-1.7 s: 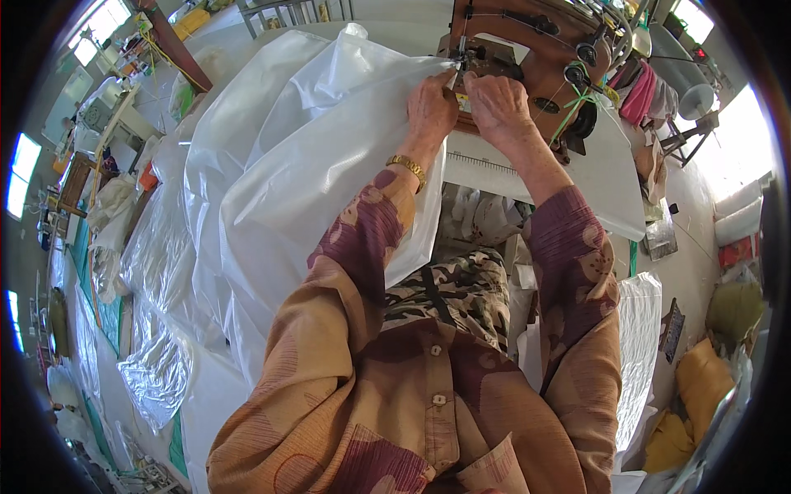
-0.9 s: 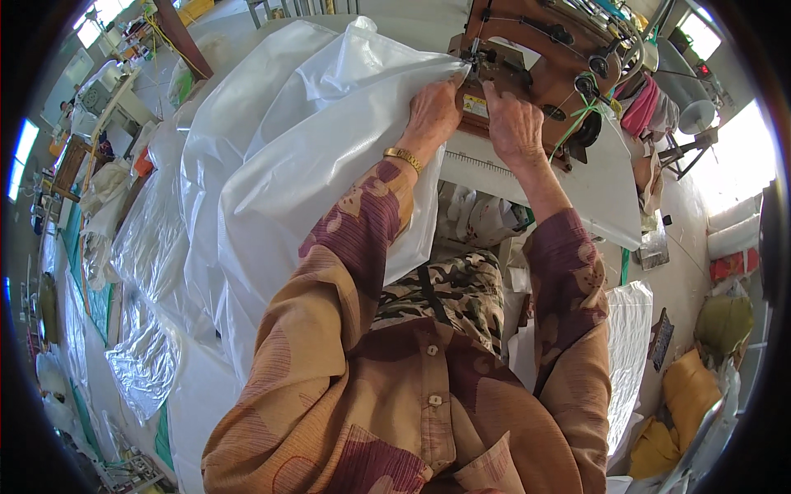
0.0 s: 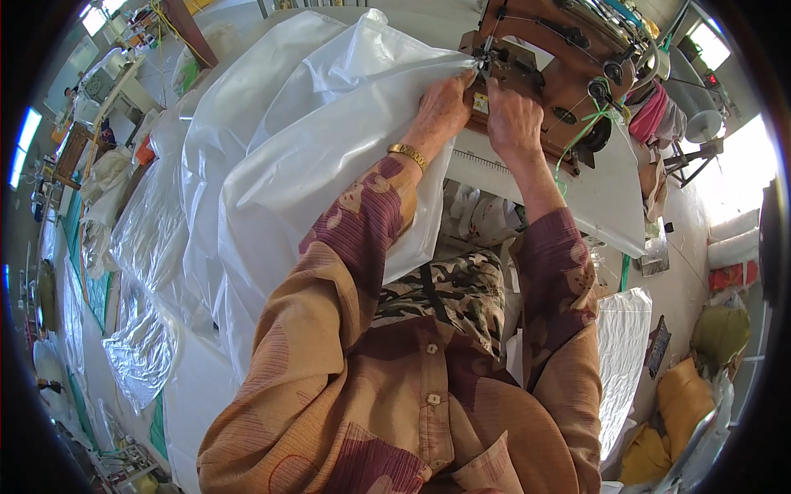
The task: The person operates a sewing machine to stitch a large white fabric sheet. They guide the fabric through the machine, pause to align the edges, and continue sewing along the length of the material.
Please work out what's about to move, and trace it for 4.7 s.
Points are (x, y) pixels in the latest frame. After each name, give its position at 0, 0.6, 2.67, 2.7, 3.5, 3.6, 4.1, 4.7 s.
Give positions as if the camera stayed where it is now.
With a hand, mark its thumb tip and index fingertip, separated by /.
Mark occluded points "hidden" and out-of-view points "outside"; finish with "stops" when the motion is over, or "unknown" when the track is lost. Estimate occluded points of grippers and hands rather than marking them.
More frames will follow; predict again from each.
large white fabric sheet: (316, 151) (319, 151) (319, 139) (318, 138) (335, 134) (333, 136) (346, 130) (345, 130)
left hand: (466, 94)/(472, 74) (464, 91)/(469, 72) (478, 94)/(477, 84) (477, 93)/(477, 82) (467, 114)/(461, 103) (464, 126)/(455, 123) (464, 124)/(457, 122) (463, 126)/(451, 126)
right hand: (499, 102)/(496, 90) (503, 107)/(495, 79) (511, 49)/(520, 36) (505, 33)/(516, 19) (489, 104)/(490, 77) (485, 104)/(486, 78) stops

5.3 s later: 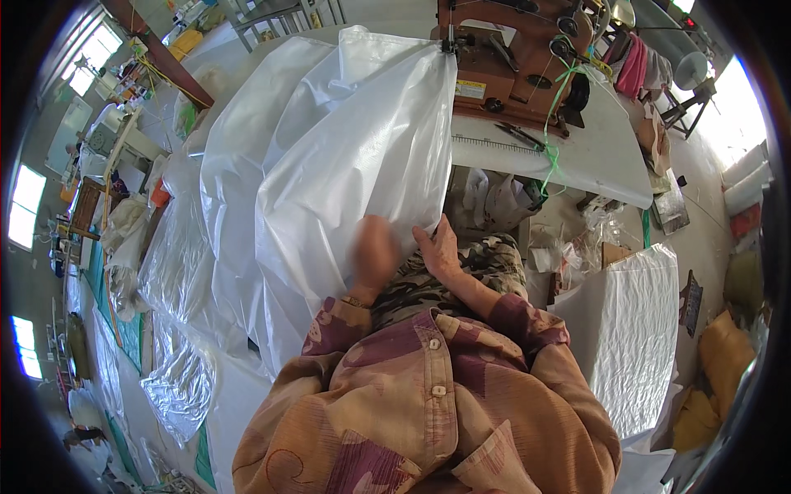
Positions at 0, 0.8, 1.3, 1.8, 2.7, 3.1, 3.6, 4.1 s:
large white fabric sheet: (334, 161) (347, 182) (339, 181) (344, 180) (351, 168) (348, 163) (338, 166) (333, 165)
left hand: (388, 232)/(385, 225) (350, 244)/(354, 250) (385, 227)/(375, 213) (379, 207)/(378, 204) (393, 199)/(392, 208) (388, 198)/(386, 200) (415, 209)/(404, 215) (419, 211)/(416, 210)
right hand: (414, 229)/(428, 223) (492, 244)/(494, 238) (408, 226)/(422, 221) (409, 239)/(414, 242) (420, 216)/(430, 205) (390, 235)/(386, 226) (451, 229)/(460, 228) (415, 253)/(428, 251)

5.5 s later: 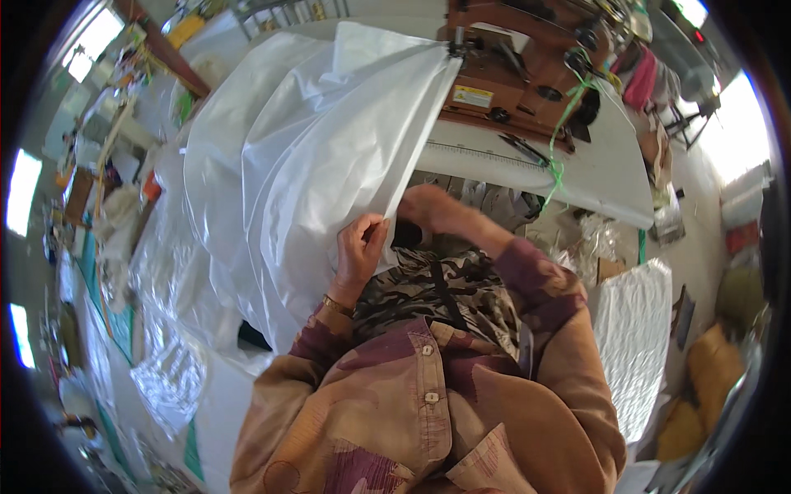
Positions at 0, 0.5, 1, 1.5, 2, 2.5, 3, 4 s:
large white fabric sheet: (315, 158) (306, 183) (299, 174) (304, 172) (311, 172) (335, 135) (346, 102) (312, 127)
left hand: (386, 222)/(382, 225) (385, 225)/(382, 202) (386, 205)/(383, 201) (378, 205)/(377, 191) (412, 219)/(419, 206) (426, 209)/(434, 198) (442, 123)/(443, 117) (224, 192)/(195, 186)
right hand: (399, 210)/(402, 208) (412, 174)/(406, 163) (412, 162)/(416, 147) (433, 118)/(439, 107) (443, 86)/(445, 65) (456, 97)/(453, 84) (459, 100)/(453, 80) (415, 196)/(419, 180)

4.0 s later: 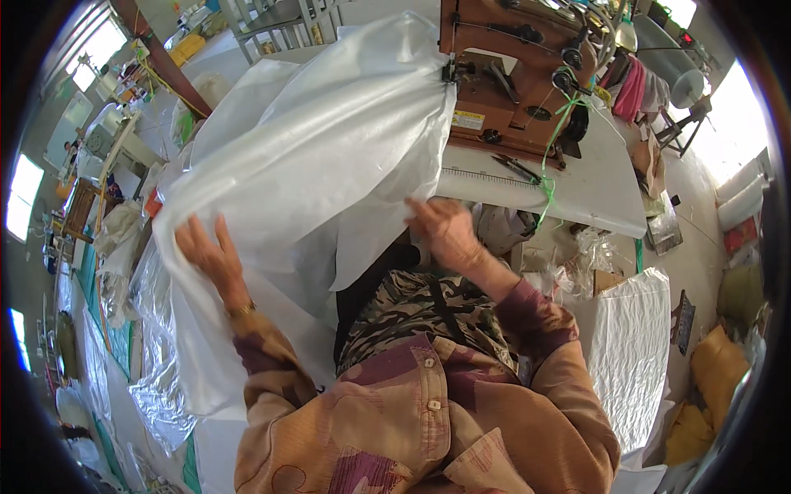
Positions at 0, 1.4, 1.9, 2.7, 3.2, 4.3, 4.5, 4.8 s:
large white fabric sheet: (309, 154) (355, 180) (356, 189) (359, 176) (360, 179) (342, 182) stops
left hand: (225, 217)/(197, 210) (291, 285)/(291, 279) (369, 269)/(368, 255) (392, 252)/(387, 250) (404, 249)/(404, 262) (405, 243)/(403, 256) (412, 243)/(403, 256) (406, 245)/(399, 255)
right hand: (409, 219)/(412, 203) (397, 294)/(389, 285) (359, 323)/(362, 313) (411, 266)/(424, 266) (400, 287)/(404, 276) (400, 288)/(407, 280) (401, 289)/(401, 275) (402, 288)/(408, 273)

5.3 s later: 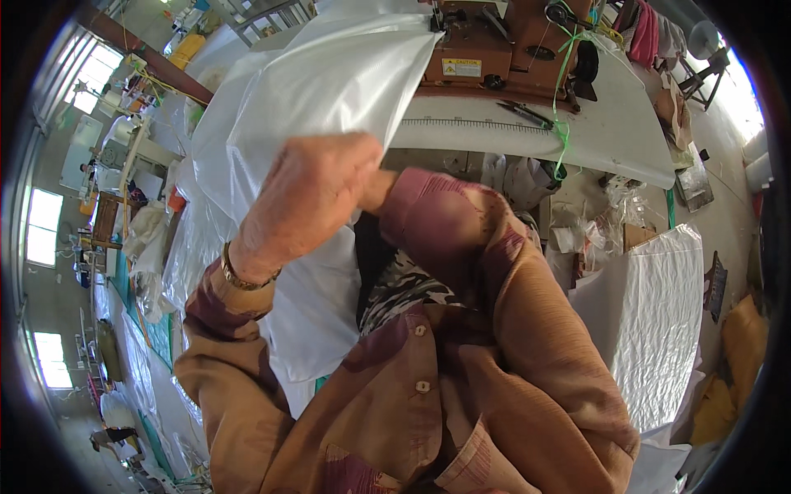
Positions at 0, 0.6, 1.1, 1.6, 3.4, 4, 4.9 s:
large white fabric sheet: (315, 105) (323, 152) (321, 170) (317, 170) (325, 120) (338, 128) (353, 133)
left hand: (371, 167)/(368, 163) (401, 203)/(397, 200) (404, 201)/(398, 186) (385, 201)/(386, 187) (405, 200)/(384, 182) (279, 298)/(291, 280) (286, 271)/(292, 271)
right hand: (347, 221)/(341, 208) (422, 178)/(418, 170) (412, 167)/(408, 162) (421, 123)/(416, 117) (448, 85)/(456, 80) (464, 150)/(470, 162) (402, 201)/(410, 204)

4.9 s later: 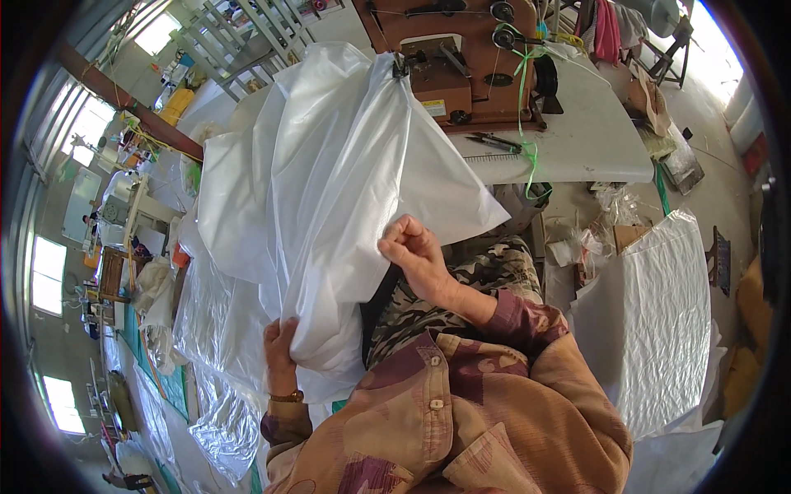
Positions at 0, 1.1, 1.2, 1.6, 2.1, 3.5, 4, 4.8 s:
large white fabric sheet: (336, 185) (323, 166) (321, 170) (319, 180) (302, 203) (265, 208) (302, 194) (313, 235)
left hand: (290, 317)/(296, 316) (365, 203)/(356, 186) (376, 211)/(358, 184) (386, 218)/(367, 195) (355, 251)/(352, 237) (324, 217)/(317, 232) (374, 254)/(372, 253) (395, 257)/(411, 233)
right hand: (384, 244)/(392, 246) (399, 179)/(395, 156) (392, 186)/(379, 161) (409, 161)/(407, 122) (454, 193)/(458, 161) (401, 186)/(399, 181) (355, 259)/(354, 252) (410, 239)/(397, 232)

